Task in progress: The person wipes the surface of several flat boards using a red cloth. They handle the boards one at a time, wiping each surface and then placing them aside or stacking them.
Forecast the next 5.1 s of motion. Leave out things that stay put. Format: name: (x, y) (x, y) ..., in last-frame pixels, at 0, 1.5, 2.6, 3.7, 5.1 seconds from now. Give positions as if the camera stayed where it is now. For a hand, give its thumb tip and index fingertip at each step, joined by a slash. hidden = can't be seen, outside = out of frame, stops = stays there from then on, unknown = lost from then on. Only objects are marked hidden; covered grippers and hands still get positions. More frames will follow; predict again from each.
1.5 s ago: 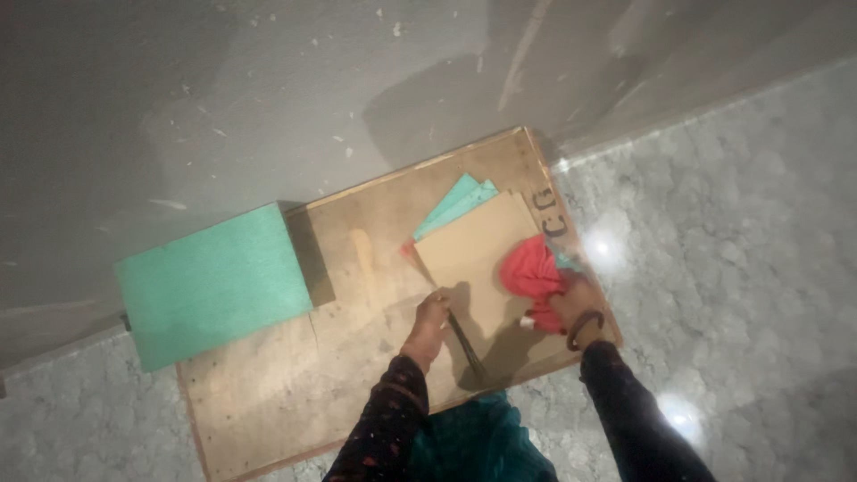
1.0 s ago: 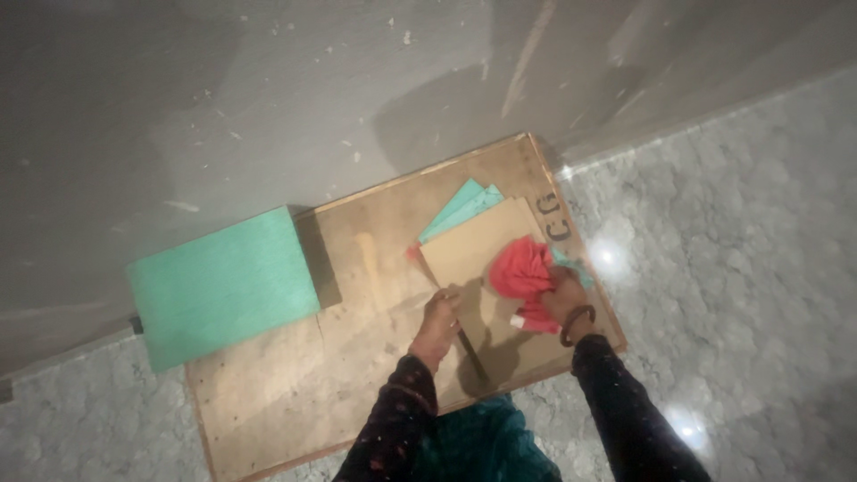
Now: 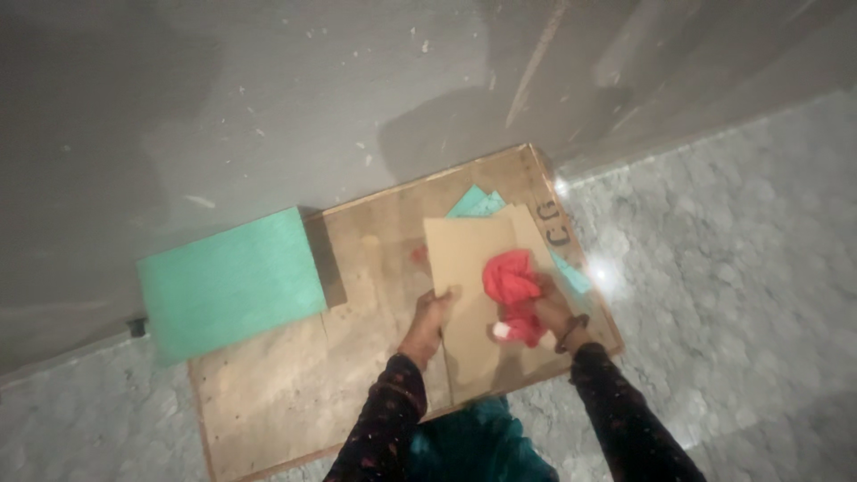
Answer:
red cloth: (512, 289) (321, 126) (152, 282) (362, 224) (390, 77)
tan flat board: (487, 308) (327, 259) (213, 147) (264, 203) (323, 248)
left hand: (454, 291)/(463, 287) (236, 238)/(296, 223) (97, 184)/(170, 153) (117, 178)/(211, 141) (159, 201)/(241, 170)
right hand: (517, 302)/(525, 275) (316, 152)/(310, 104) (196, 321)/(138, 300) (308, 214)/(310, 166) (381, 82)/(376, 42)

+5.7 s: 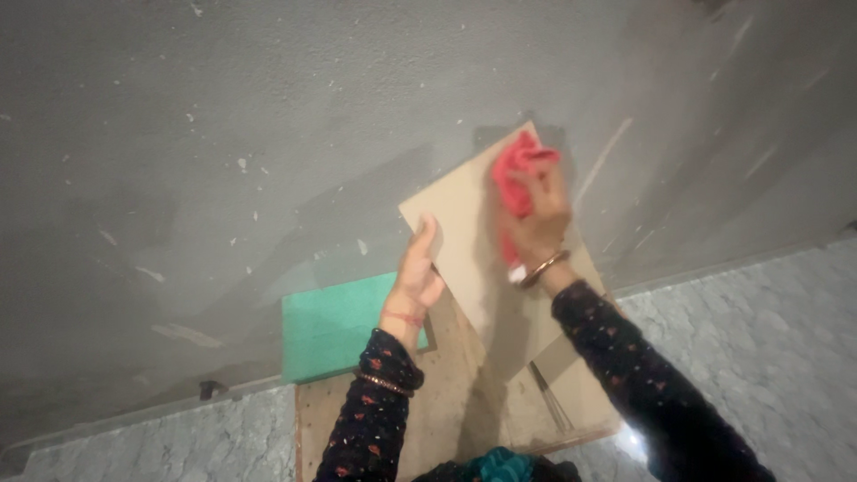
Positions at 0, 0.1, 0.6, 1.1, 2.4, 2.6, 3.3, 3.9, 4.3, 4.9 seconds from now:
red cloth: (517, 181) (493, 191) (483, 200) (456, 234) (540, 201) (548, 202) (570, 190) (445, 231) (438, 247) (538, 224)
tan flat board: (502, 248) (502, 248) (504, 246) (503, 243) (486, 233) (484, 234) (494, 225) (480, 211) (468, 202) (452, 197)
left hand: (427, 215)/(452, 207) (426, 215)/(453, 206) (427, 214)/(453, 204) (422, 208)/(458, 201) (410, 207)/(437, 198) (408, 205)/(436, 197) (445, 233)/(463, 230) (425, 223)/(448, 216) (411, 217)/(438, 215) (401, 214)/(427, 207)
right hand: (504, 199)/(511, 176) (483, 217)/(489, 193) (478, 223)/(476, 198) (459, 263)/(446, 243) (532, 213)/(542, 196) (535, 206)/(554, 184) (561, 185)/(581, 171) (453, 258)/(445, 233) (452, 274)/(439, 254) (536, 237)/(539, 216)

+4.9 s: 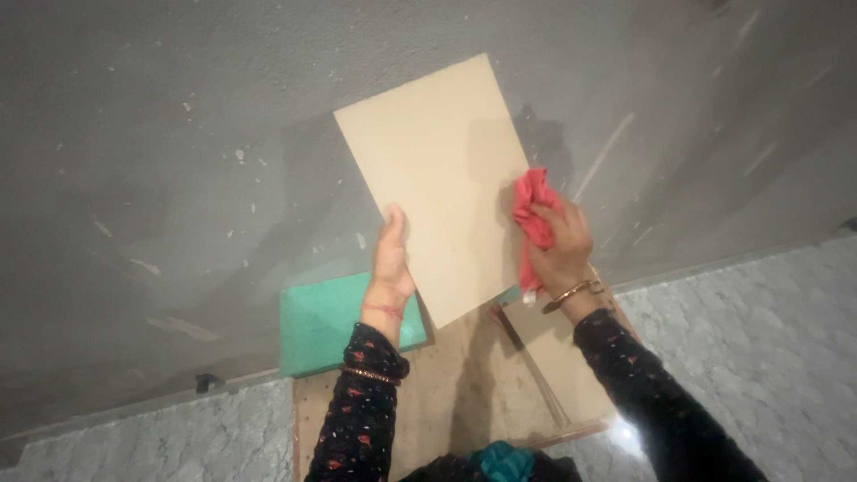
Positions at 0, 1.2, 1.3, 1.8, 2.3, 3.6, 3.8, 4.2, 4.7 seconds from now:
red cloth: (533, 214) (546, 202) (544, 187) (505, 226) (489, 274) (376, 328) stops
tan flat board: (447, 187) (426, 194) (432, 208) (401, 211) (344, 222) (444, 339) (473, 346) (531, 353) (522, 364)
left hand: (395, 205)/(422, 198) (376, 214)/(400, 205) (377, 217)/(405, 214) (352, 227)/(372, 222) (297, 247)/(316, 242) (403, 334)/(415, 333) (434, 333)/(442, 337) (495, 344)/(497, 343) (488, 365)/(493, 368)
right hand: (531, 228)/(534, 206) (537, 207)/(548, 188) (540, 178)/(552, 162) (491, 194)/(491, 183) (479, 252)/(476, 247) (510, 326)/(505, 326) (545, 344)/(545, 336) (585, 360)/(594, 343) (581, 359)/(588, 332)

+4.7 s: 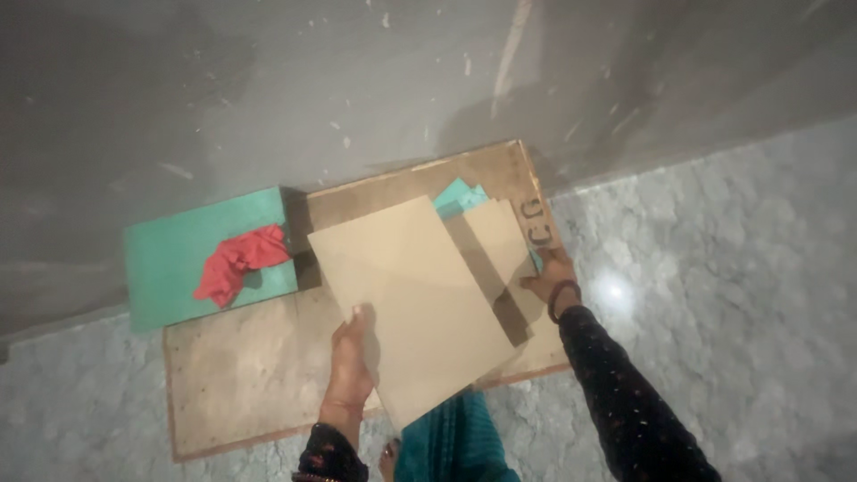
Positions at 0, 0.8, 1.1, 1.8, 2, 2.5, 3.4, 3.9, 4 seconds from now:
tan flat board: (411, 304) (410, 300) (408, 303) (390, 310) (386, 308) (316, 349) (194, 460) (223, 419) (230, 409)
stack of tan and teal boards: (491, 261) (494, 263) (494, 264) (488, 277) (481, 278) (415, 310) (258, 372) (264, 355) (255, 347)
left hand: (359, 308)/(376, 307) (359, 305)/(376, 302) (356, 306)/(372, 305) (338, 317)/(356, 314) (330, 320)/(349, 315) (251, 371)/(280, 358) outside/(160, 480) (175, 453)/(206, 433) (190, 446)/(215, 426)
right hand: (521, 283)/(538, 250) (523, 284)/(536, 248) (524, 285)/(539, 245) (514, 280)/(516, 257) (516, 278)/(516, 271) (459, 305)/(456, 296) (290, 362)/(292, 351) (297, 351)/(311, 336) (296, 341)/(306, 328)

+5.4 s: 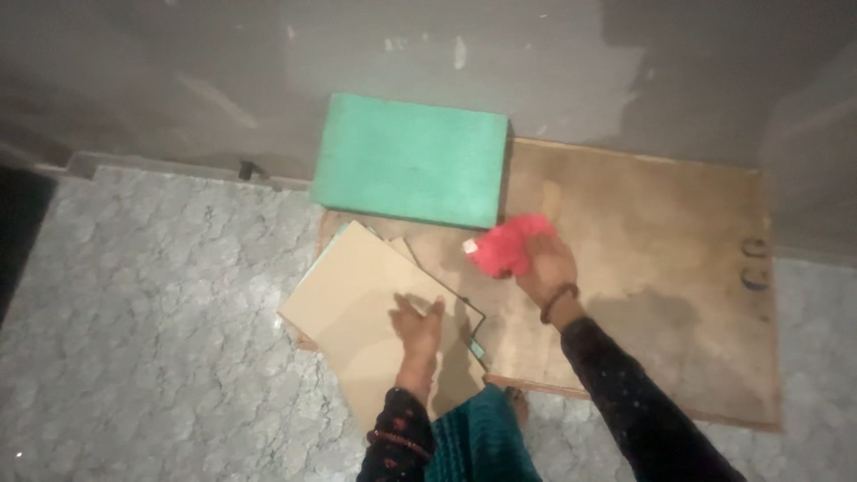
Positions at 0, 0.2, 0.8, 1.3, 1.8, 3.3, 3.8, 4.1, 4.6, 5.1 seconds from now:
red cloth: (509, 246) (521, 264) (637, 213) (559, 172) (695, 177) (772, 279) (607, 198) (638, 264) (766, 343) (588, 312)
left hand: (442, 301)/(397, 298) (469, 297)/(443, 277) (536, 271)/(518, 236) (563, 227)/(512, 208) (592, 223)/(530, 202) (582, 228)/(528, 207) (563, 229)/(523, 214) (555, 226)/(519, 210) (559, 277)/(521, 241) (563, 318)/(530, 279)
right hand: (513, 261)/(522, 252) (516, 298)/(535, 268) (607, 233)/(622, 207) (533, 204)/(529, 175) (678, 194)/(689, 169) (724, 281)/(760, 273) (578, 227)/(585, 196) (612, 302)/(613, 264) (725, 356)/(750, 339) (553, 347)/(562, 315)

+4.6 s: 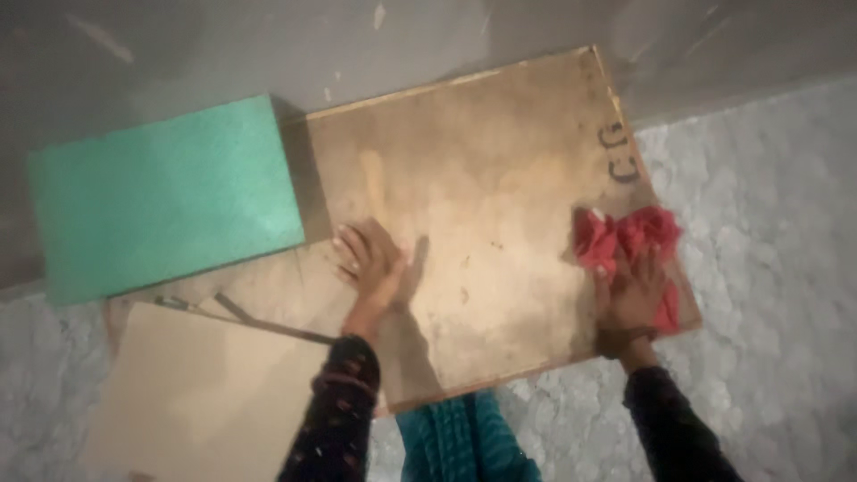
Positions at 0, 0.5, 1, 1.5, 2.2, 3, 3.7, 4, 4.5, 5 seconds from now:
red cloth: (629, 248) (441, 283) (550, 245) (416, 242) (576, 153) (406, 123) (606, 86) (435, 104) (375, 233) (423, 219)
left hand: (411, 249)/(363, 222) (410, 304)/(373, 268) (387, 295)/(358, 263) (384, 275)/(354, 247) (404, 225)/(361, 205) (404, 211)/(366, 198) (406, 213)/(359, 198) (407, 217)/(352, 201) (404, 256)/(368, 228) (451, 256)/(422, 214)
right hand: (597, 274)/(618, 247) (420, 333)/(418, 295) (530, 273)/(538, 245) (413, 283)/(398, 247) (546, 171)/(564, 144) (400, 170)/(390, 132) (565, 100)/(600, 75) (411, 142)/(423, 110) (381, 300)/(357, 256) (439, 275)/(415, 239)

